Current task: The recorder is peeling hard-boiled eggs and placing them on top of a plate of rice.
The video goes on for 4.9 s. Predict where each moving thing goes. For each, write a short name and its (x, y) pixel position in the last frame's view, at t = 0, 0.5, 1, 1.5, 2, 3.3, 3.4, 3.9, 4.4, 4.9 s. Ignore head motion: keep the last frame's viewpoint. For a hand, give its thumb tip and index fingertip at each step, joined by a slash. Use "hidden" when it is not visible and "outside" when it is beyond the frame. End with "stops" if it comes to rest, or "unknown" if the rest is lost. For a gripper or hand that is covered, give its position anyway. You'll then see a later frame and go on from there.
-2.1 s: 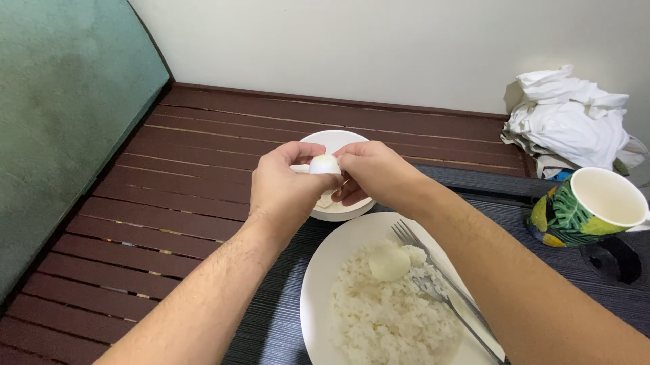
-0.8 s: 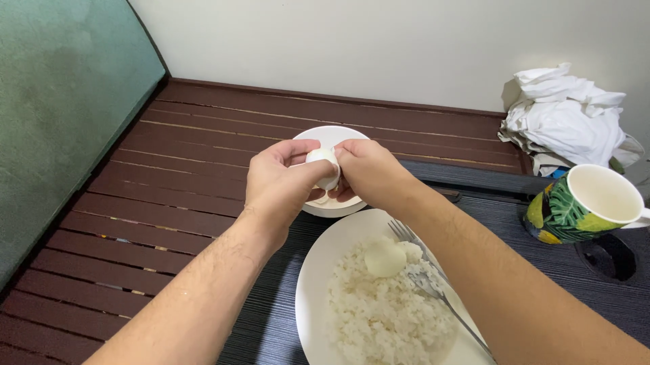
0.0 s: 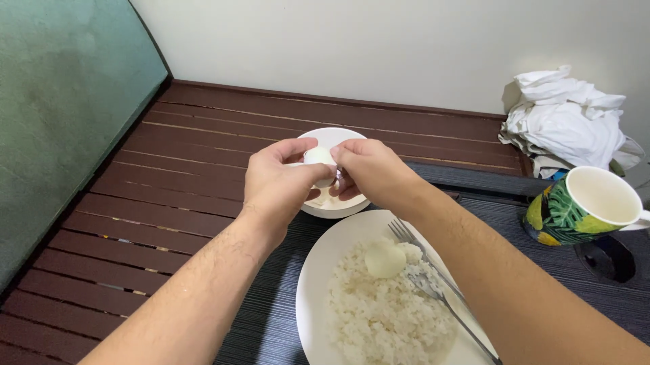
left hand: (329, 171)/(313, 145) (330, 172)/(316, 146) (331, 172)/(318, 143) (318, 167)/(302, 139) (319, 166)/(301, 140) (319, 167)/(305, 139) (321, 169)/(308, 140) stops
right hand: (335, 149)/(329, 168) (338, 146)/(330, 167) (341, 146)/(329, 162) (346, 165)/(341, 163) (347, 157)/(342, 153) (323, 137)/(314, 151) (324, 140)/(313, 153) (331, 145)/(317, 162) (322, 143)/(312, 159) (321, 142)/(309, 153)

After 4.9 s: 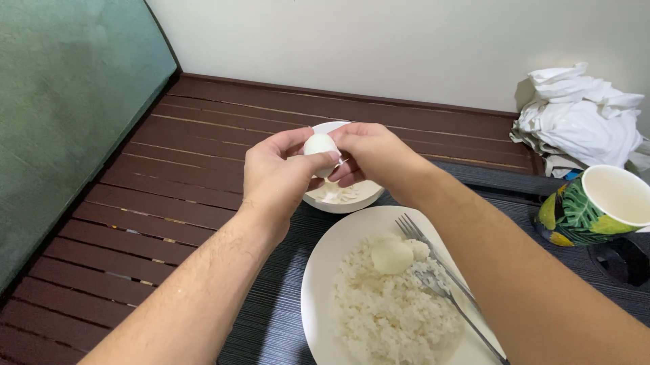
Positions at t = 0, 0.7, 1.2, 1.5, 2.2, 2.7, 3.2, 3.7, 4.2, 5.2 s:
left hand: (332, 155)/(318, 136) (327, 154)/(315, 133) (327, 146)/(322, 135) (323, 142)/(323, 132) (329, 150)/(328, 138) (328, 156)/(325, 137) (328, 152)/(315, 129) (334, 152)/(317, 128) stops
right hand: (331, 135)/(319, 146) (341, 138)/(327, 149) (332, 129)/(330, 144) (335, 126)/(327, 134) (336, 132)/(325, 134) (338, 144)/(330, 140) (337, 135)/(329, 137) (328, 136)/(318, 142) (327, 135)/(313, 141) (333, 135)/(319, 143)

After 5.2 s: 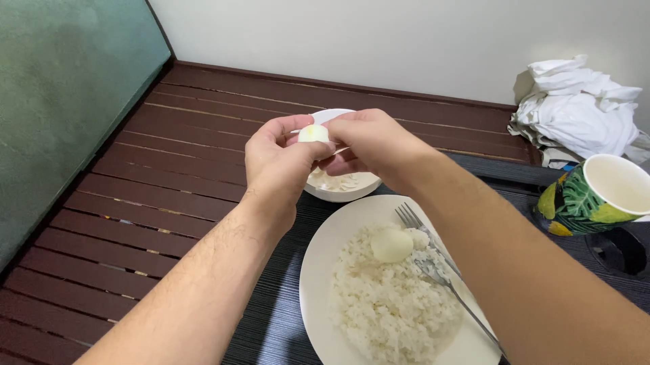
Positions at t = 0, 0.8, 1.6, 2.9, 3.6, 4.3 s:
left hand: (325, 147)/(311, 122) (322, 142)/(306, 119) (328, 139)/(309, 115) (324, 139)/(310, 125) (327, 147)/(318, 136) (314, 151)/(306, 132)

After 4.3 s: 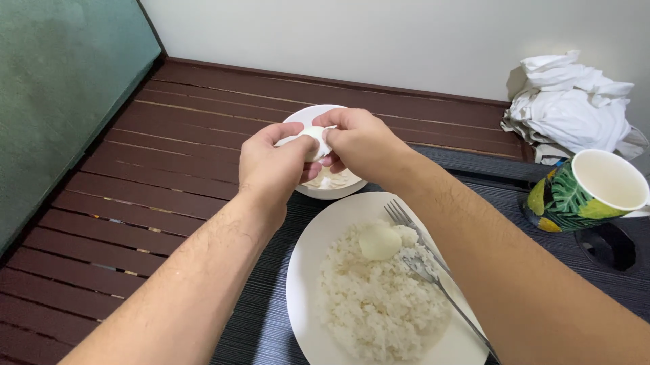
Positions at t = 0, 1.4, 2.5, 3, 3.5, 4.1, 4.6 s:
hard-boiled egg: (315, 142) (315, 137) (310, 141) (304, 140) (310, 155) stops
left hand: (310, 147)/(302, 129) (317, 146)/(307, 128) (312, 145)/(304, 132) (299, 140)/(301, 137) (317, 164)/(307, 139) (317, 157)/(305, 138) (316, 166)/(303, 137)
right hand: (328, 134)/(315, 129) (335, 133)/(318, 130) (329, 137)/(311, 131) (341, 151)/(319, 144) (321, 142)/(312, 147) (317, 127)/(314, 146) (317, 136)/(310, 149)

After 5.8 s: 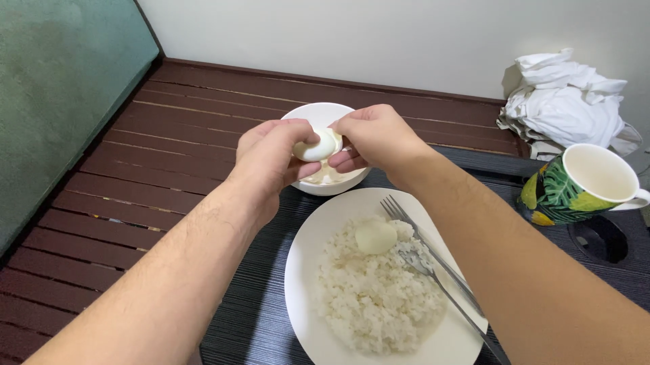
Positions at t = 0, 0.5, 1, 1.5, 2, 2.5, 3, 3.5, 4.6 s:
hard-boiled egg: (315, 144) (306, 140) (306, 155) (301, 174) (292, 195) (338, 255) (368, 266) (374, 281) (373, 270)
left hand: (312, 137)/(309, 130) (298, 123)/(306, 133) (305, 128)/(306, 149) (311, 159)/(307, 165) (310, 184)/(298, 181) (355, 275)/(344, 247) (344, 279)/(367, 250) (306, 179)/(312, 170) (360, 276)/(362, 254)
right hand: (337, 129)/(325, 137) (339, 128)/(339, 136) (346, 173)/(333, 152) (344, 159)/(341, 151) (348, 176)/(329, 156) (378, 185)/(367, 187) (374, 205)/(364, 208) (352, 189)/(355, 176) (395, 288)/(399, 265)

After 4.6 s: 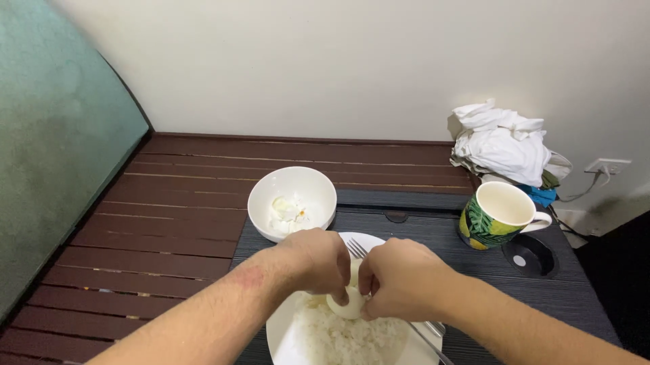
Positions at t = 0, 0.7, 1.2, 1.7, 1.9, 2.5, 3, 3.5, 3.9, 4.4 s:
hard-boiled egg: (346, 302) (347, 309) (358, 305) (360, 307) (361, 308) stops
left hand: (338, 310)/(341, 289) (338, 312)/(341, 291) (352, 310)/(355, 290) (354, 307)/(361, 300) (361, 301)/(361, 300) (300, 217)/(285, 212) (301, 205)/(281, 200) (301, 223)/(287, 207) (310, 225)/(287, 214) (306, 220)/(298, 196)
right hand: (367, 318)/(372, 297) (367, 307)/(372, 305) (378, 244)/(381, 248) (378, 221)/(382, 226) (373, 217)/(377, 223) (328, 214)/(323, 211) (337, 209)/(327, 197) (335, 203)/(330, 188) (341, 204)/(335, 190) (346, 208)/(341, 194)

